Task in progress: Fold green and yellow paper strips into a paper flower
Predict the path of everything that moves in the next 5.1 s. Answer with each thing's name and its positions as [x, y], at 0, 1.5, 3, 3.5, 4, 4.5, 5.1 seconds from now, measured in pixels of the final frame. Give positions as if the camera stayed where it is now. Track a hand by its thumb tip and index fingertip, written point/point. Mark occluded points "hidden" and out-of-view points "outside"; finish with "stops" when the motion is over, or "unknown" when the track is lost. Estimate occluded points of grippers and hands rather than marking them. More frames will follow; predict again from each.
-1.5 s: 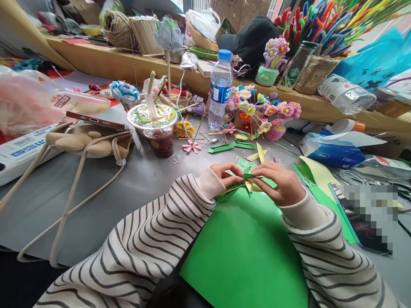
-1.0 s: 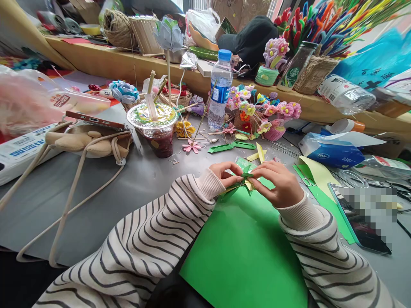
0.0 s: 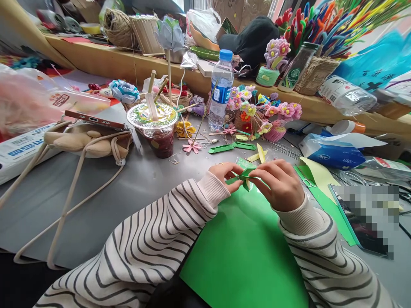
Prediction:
green and yellow folded paper flower: [245, 176] [245, 169] [245, 167] [243, 167] stops
left hand: [242, 183]/[244, 174] [237, 170]/[244, 164] [249, 174]/[230, 164] [246, 172]/[230, 162] [243, 175]/[230, 165] [243, 175]/[230, 165] [241, 172]/[228, 164]
right hand: [252, 176]/[252, 177] [258, 172]/[258, 167] [251, 175]/[248, 169] [250, 176]/[247, 175] [248, 177]/[243, 175] [248, 179]/[244, 178] [246, 179]/[242, 174]

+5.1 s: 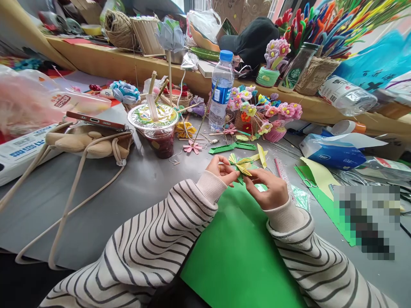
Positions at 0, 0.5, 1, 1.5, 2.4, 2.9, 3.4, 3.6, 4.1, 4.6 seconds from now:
green and yellow folded paper flower: [241, 169] [241, 161] [243, 167] [246, 170] [245, 171] [246, 174] [246, 176] [247, 177] [247, 177] [249, 168]
left hand: [241, 172]/[228, 164] [243, 169]/[244, 163] [246, 177]/[254, 169] [248, 175]/[247, 165] [248, 182]/[245, 158] [248, 184]/[248, 158] [247, 185]/[249, 159] [246, 185]/[249, 161] [248, 188]/[251, 162] [246, 178]/[239, 152]
right hand: [246, 179]/[242, 174] [252, 182]/[249, 169] [254, 185]/[255, 175] [261, 172]/[259, 175] [255, 181]/[253, 187] [258, 181]/[252, 177] [262, 183]/[253, 182] [262, 184]/[254, 184] [268, 185]/[256, 180] [265, 175]/[259, 172]

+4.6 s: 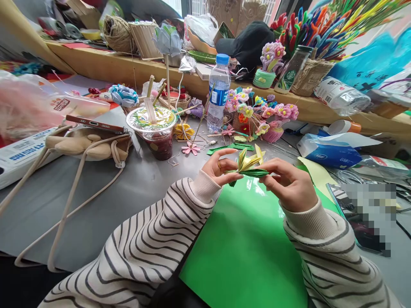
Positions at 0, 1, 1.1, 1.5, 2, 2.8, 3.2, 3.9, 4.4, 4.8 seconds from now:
green and yellow folded paper flower: [246, 169] [245, 175] [246, 175] [246, 176] [246, 168] [246, 176] [247, 170] [246, 175] [244, 177] [243, 175]
left hand: [243, 179]/[236, 152] [243, 186]/[238, 157] [242, 186]/[238, 157] [244, 185]/[238, 158] [241, 171]/[234, 160] [243, 174]/[246, 176] [244, 170]/[241, 170] [247, 180]/[238, 177] [241, 181]/[236, 177] [239, 178]/[237, 172]
right hand: [262, 175]/[256, 172] [261, 180]/[258, 181] [261, 179]/[258, 183] [259, 173]/[258, 179] [257, 168]/[253, 178] [257, 174]/[257, 172] [257, 171]/[259, 170] [254, 176]/[252, 173] [249, 177]/[249, 175] [248, 177]/[247, 175]

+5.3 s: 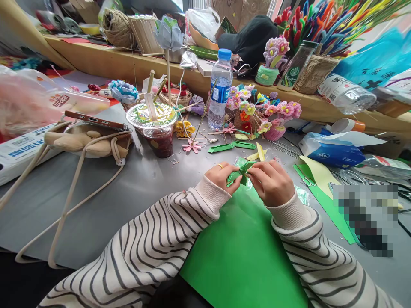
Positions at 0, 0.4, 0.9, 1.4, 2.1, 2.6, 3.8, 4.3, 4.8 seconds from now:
green and yellow folded paper flower: [243, 172] [243, 171] [242, 172] [242, 173] [243, 173] [243, 172] [247, 175] [248, 179] [248, 181]
left hand: [240, 176]/[239, 170] [241, 176]/[239, 169] [241, 176]/[240, 169] [243, 178]/[242, 170] [240, 178]/[243, 171] [239, 176]/[241, 168] [248, 181]/[242, 175] [250, 183]/[243, 176] [249, 184]/[240, 180]

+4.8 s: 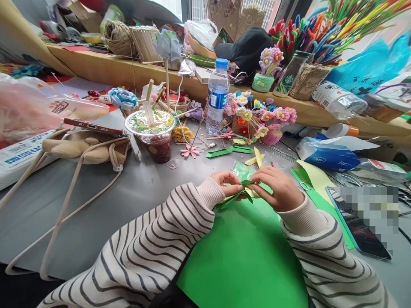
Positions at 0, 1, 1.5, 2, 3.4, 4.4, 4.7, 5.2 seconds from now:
green and yellow folded paper flower: [246, 187] [244, 186] [241, 183] [239, 177] [237, 174] [248, 168] [248, 169] [245, 171]
left hand: [247, 189]/[238, 185] [249, 190]/[239, 184] [246, 187]/[236, 183] [242, 182]/[231, 178] [233, 168]/[235, 163] [242, 174]/[236, 167] [239, 180]/[242, 167] [244, 178]/[238, 167]
right hand: [251, 185]/[251, 185] [246, 185]/[248, 185] [244, 185]/[246, 188] [247, 186]/[244, 180] [246, 184]/[247, 167] [256, 175]/[252, 166] [257, 176]/[249, 169] [254, 183]/[253, 174]

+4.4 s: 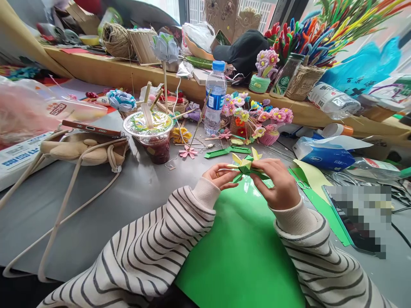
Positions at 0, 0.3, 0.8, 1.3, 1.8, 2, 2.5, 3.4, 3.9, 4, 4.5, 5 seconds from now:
green and yellow folded paper flower: [245, 168] [245, 169] [242, 171] [241, 174] [240, 174] [239, 174] [240, 175] [241, 176] [239, 177] [239, 175] [241, 171] [239, 175]
left hand: [239, 174]/[234, 167] [237, 180]/[239, 167] [241, 178]/[236, 167] [244, 186]/[233, 173] [241, 186]/[232, 173] [239, 186]/[232, 173] [242, 186]/[234, 172] [242, 186]/[234, 174] [247, 192]/[234, 170] [246, 190]/[233, 171] stops
right hand: [253, 175]/[249, 166] [254, 175]/[246, 169] [251, 183]/[249, 173] [247, 179]/[247, 180] [245, 180]/[244, 180] [243, 180]/[243, 182] [246, 180]/[246, 179] [247, 182]/[246, 185] [244, 180]/[244, 180] [245, 179]/[245, 178] [245, 178]/[245, 178] [241, 182]/[244, 181]

